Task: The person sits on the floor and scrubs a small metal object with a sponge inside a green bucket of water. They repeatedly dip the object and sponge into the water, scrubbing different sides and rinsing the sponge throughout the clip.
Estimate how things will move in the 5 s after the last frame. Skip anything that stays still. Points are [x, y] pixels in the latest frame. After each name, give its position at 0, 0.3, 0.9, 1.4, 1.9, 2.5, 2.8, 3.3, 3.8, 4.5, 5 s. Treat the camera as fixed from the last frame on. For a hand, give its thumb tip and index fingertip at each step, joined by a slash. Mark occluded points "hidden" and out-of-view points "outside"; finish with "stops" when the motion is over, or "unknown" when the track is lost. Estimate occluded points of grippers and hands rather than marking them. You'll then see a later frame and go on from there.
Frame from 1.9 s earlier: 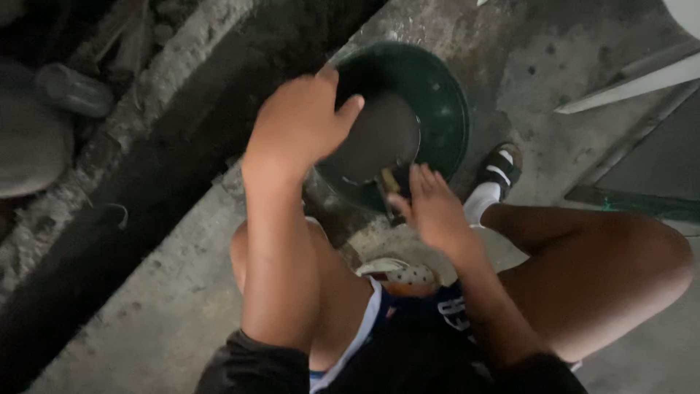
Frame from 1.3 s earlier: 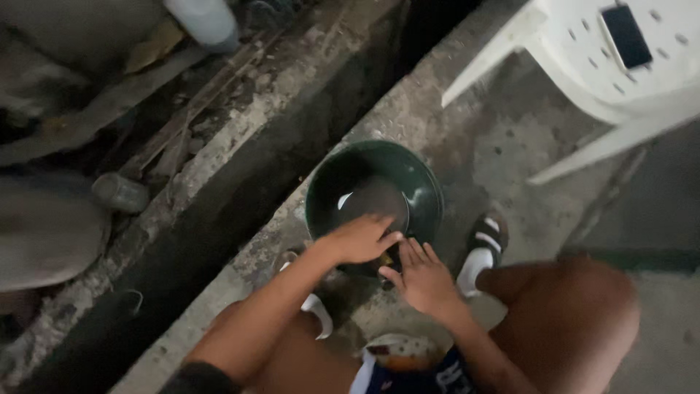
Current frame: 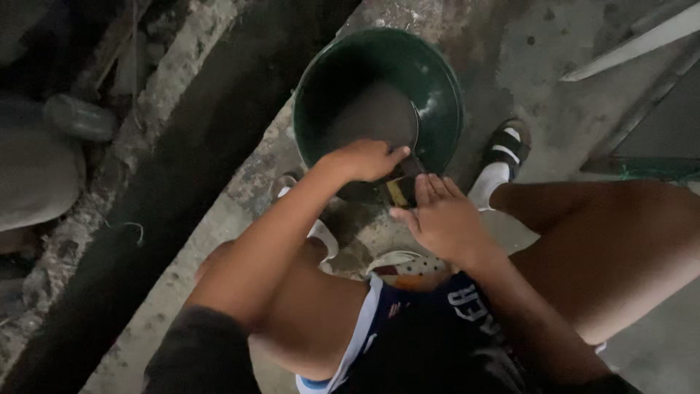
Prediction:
yellow and dark scouring sponge: [402, 192] [400, 182] [394, 171] [396, 176] [407, 194] [401, 171] [403, 176] [402, 163] [404, 190] [485, 193] [470, 157]
small dark metal bracket: [400, 181] [394, 189] [391, 186] [394, 189] [404, 181] [397, 194] [399, 188] [398, 190] [404, 184] [410, 182] [410, 181]
left hand: [405, 151]/[382, 167] [407, 144]/[386, 156] [377, 160]/[370, 163] [370, 168]/[365, 165] [374, 166]/[368, 165] [388, 163]/[376, 166] [386, 162]/[379, 161] [396, 153]/[382, 147] [386, 159]/[378, 158] [378, 157]/[373, 157] [380, 157]/[365, 156]
right hand: [393, 204]/[419, 172] [392, 199]/[417, 162] [392, 204]/[415, 166] [395, 198]/[415, 165] [399, 207]/[419, 174] [400, 194]/[415, 167] [405, 192]/[419, 167] [398, 182]/[410, 160] [404, 204]/[417, 169] [497, 202]/[486, 189] [474, 168]/[475, 157]

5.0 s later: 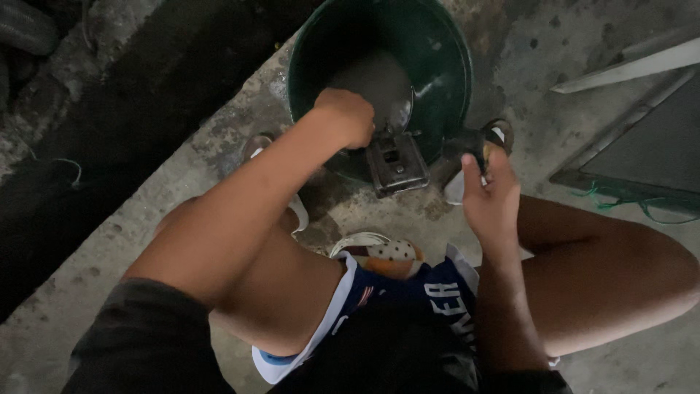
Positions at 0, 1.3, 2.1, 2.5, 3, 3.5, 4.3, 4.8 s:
left hand: [369, 131]/[353, 127] [366, 131]/[363, 127] [367, 135]/[364, 131] [391, 129]/[377, 123] [380, 121]/[366, 115] [380, 120]/[366, 115] [354, 113]/[353, 94] [331, 56]/[318, 8]
right hand: [468, 159]/[471, 148] [399, 203]/[393, 168] [375, 217]/[390, 168] [370, 204]/[386, 165] [368, 196]/[388, 164] [374, 200]/[403, 165] [387, 209]/[406, 167] [385, 211]/[403, 169]

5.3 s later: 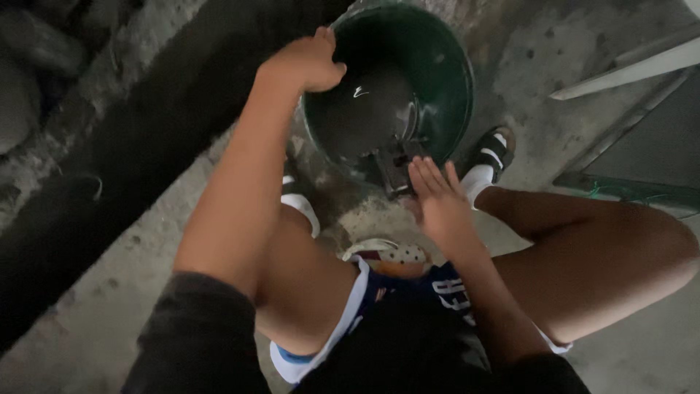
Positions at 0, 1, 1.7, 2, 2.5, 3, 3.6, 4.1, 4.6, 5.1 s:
left hand: [338, 68]/[324, 25] [345, 71]/[326, 25] [337, 81]/[320, 29] [335, 92]/[320, 31] [342, 90]/[310, 38] [337, 97]/[316, 42] [336, 97]/[320, 42] [318, 93]/[302, 44] [317, 76]/[302, 33] [301, 80]/[291, 63]
right hand: [410, 204]/[417, 169] [425, 211]/[403, 175] [411, 199]/[401, 173] [413, 194]/[401, 169] [416, 198]/[406, 175] [425, 201]/[408, 174] [434, 197]/[409, 173] [418, 192]/[398, 170] [410, 192]/[399, 169] [405, 190]/[397, 169]

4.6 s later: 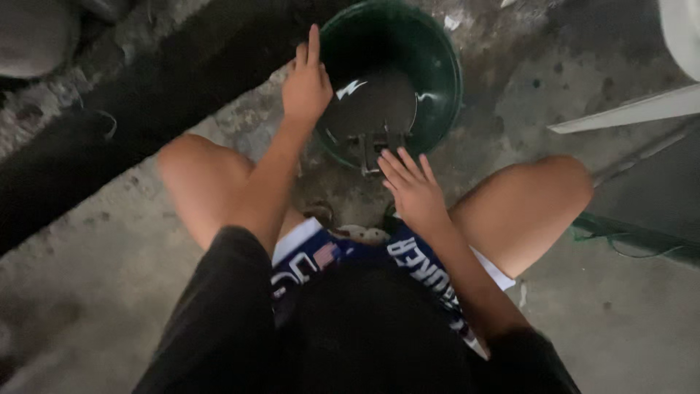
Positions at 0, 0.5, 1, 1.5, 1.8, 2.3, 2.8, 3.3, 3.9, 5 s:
left hand: [323, 59]/[313, 14] [305, 58]/[301, 42] [306, 64]/[299, 54] [308, 68]/[301, 59] [312, 79]/[298, 53] [311, 74]/[301, 56] [315, 69]/[304, 49] [316, 69]/[304, 50] [314, 70]/[302, 51] [318, 68]/[308, 50]

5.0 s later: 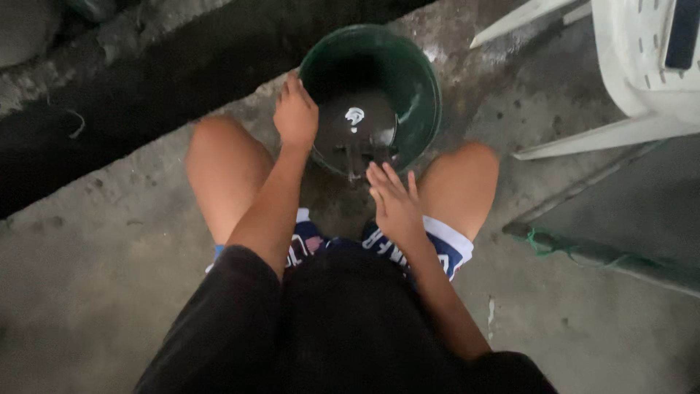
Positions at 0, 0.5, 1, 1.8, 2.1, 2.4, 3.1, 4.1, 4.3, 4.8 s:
left hand: [302, 79]/[293, 62] [303, 76]/[292, 58] [302, 74]/[293, 57] [301, 74]/[293, 64] [301, 74]/[290, 62] [300, 81]/[290, 71] [300, 84]/[291, 72] [303, 85]/[299, 84] [305, 85]/[296, 78] [304, 86]/[294, 78]
right hand: [370, 185]/[365, 165] [374, 180]/[370, 166] [376, 190]/[375, 172] [403, 196]/[407, 177] [410, 186]/[412, 165] [361, 180]/[364, 160] [346, 172]/[357, 154] [338, 187]/[358, 160] [338, 184]/[359, 155] [337, 179]/[358, 155]

